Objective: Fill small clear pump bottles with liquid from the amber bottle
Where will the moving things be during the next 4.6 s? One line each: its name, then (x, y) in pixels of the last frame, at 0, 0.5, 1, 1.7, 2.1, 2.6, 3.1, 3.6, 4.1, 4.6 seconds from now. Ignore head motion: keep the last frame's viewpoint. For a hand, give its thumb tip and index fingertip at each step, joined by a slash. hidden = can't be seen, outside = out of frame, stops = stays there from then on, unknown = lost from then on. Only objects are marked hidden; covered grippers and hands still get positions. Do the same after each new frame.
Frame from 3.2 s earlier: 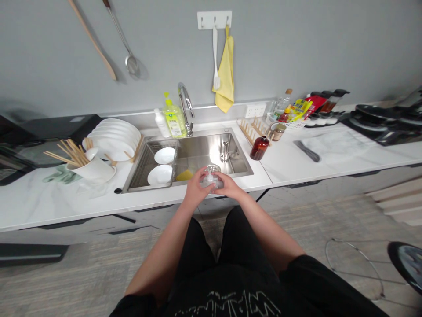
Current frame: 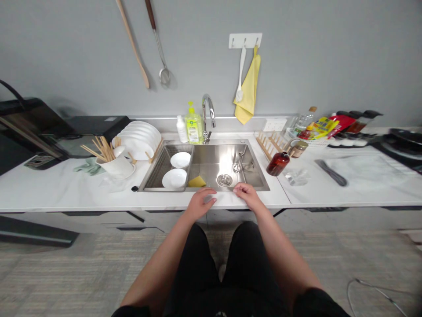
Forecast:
small clear bottle: (115, 184) (115, 184) (114, 202) (223, 221) (228, 230) (225, 224) (228, 227) (229, 227) (230, 230) (229, 231)
white pump head with tube: hidden hidden (106, 199) (223, 215) (223, 223) (220, 217) (221, 220) (224, 220) (224, 222) (224, 224)
left hand: (215, 199)/(216, 195) (122, 183)/(98, 187) (128, 199)/(107, 204) (223, 230)/(226, 209) (224, 238)/(222, 215) (223, 223)/(224, 215) (224, 227)/(221, 215) (225, 226)/(223, 219) (220, 229)/(220, 217) (226, 233)/(224, 222)
right hand: (232, 191)/(234, 194) (234, 191)/(235, 192) (233, 193)/(235, 194) (230, 225)/(226, 204) (228, 245)/(227, 217) (222, 233)/(224, 207) (219, 237)/(224, 212) (220, 238)/(225, 211) (219, 242)/(224, 214) (221, 243)/(225, 215)

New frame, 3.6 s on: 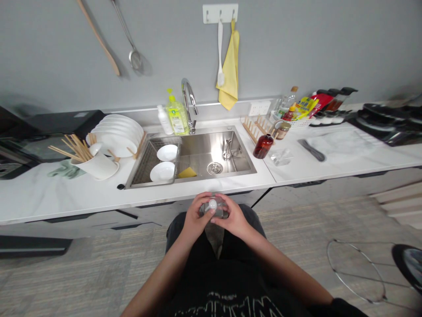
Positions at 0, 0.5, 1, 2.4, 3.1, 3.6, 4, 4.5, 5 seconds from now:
small clear bottle: (214, 209) (214, 210) (214, 212) (216, 208) (215, 204) (213, 204) (212, 196) (219, 192) (218, 192)
white pump head with tube: (213, 204) (213, 206) (214, 208) (213, 201) (208, 191) (199, 200) (196, 195) (191, 190) (140, 191)
left hand: (214, 209)/(212, 203) (210, 213)/(209, 202) (215, 216)/(213, 206) (217, 208)/(215, 200) (210, 196)/(210, 191) (203, 203)/(200, 198) (200, 202)/(198, 188) (195, 193)/(190, 188) (143, 196)/(135, 195)
right hand: (210, 221)/(214, 196) (210, 225)/(214, 199) (212, 226)/(215, 200) (213, 219)/(216, 195) (212, 213)/(217, 191) (214, 213)/(216, 192) (214, 210)/(215, 189) (215, 204)/(220, 183) (216, 203)/(219, 184)

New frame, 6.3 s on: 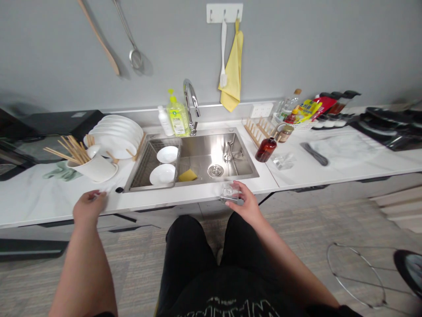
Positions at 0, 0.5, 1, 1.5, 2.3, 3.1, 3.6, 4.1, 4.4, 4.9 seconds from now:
small clear bottle: (228, 191) (231, 190) (237, 186) (238, 174) (246, 172) (238, 172) (221, 147) (216, 148) stops
amber bottle: (266, 150) (266, 150) (266, 150) (266, 150) (268, 148) (189, 157) (196, 147) stops
right hand: (225, 202)/(233, 182) (227, 200)/(233, 181) (233, 194)/(239, 176) (234, 183)/(237, 168) (238, 177)/(244, 164) (235, 179)/(240, 165) (218, 155)/(219, 141) (213, 154)/(215, 144) stops

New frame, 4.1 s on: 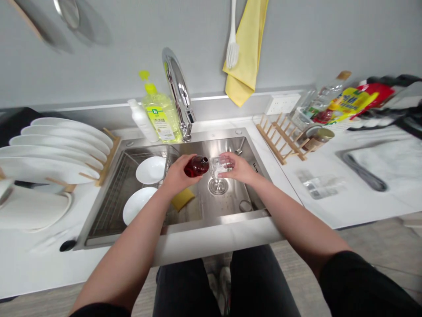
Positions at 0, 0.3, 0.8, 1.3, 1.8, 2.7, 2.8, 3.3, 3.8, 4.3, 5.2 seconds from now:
left hand: (201, 176)/(197, 155) (201, 176)/(198, 155) (201, 177)/(201, 156) (199, 176)/(201, 157) (197, 175)/(202, 158) (195, 173)/(205, 158) (194, 173)/(205, 158) (195, 172)/(204, 158) stops

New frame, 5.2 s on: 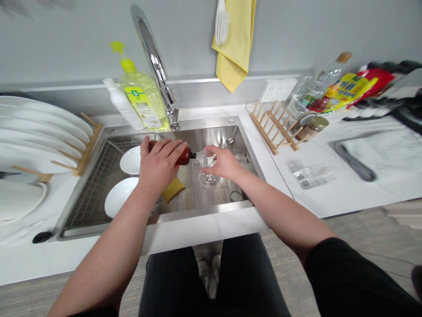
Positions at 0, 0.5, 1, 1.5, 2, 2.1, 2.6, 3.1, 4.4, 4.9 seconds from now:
left hand: (178, 159)/(188, 143) (178, 160)/(190, 143) (178, 160)/(191, 143) (179, 159)/(191, 144) (180, 158)/(191, 144) (180, 158)/(191, 144) (179, 159)/(192, 143) (179, 158)/(192, 144) (179, 158)/(197, 141) (179, 157)/(198, 141)

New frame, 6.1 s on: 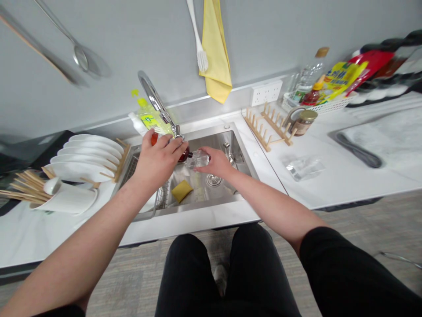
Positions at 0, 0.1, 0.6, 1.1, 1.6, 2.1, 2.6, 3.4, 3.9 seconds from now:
left hand: (177, 154)/(192, 145) (177, 154)/(193, 144) (178, 153)/(196, 143) (180, 149)/(195, 144) (182, 150)/(198, 145) (184, 148)/(199, 145) (184, 149)/(200, 146) (185, 150)/(202, 147) (185, 149)/(198, 144)

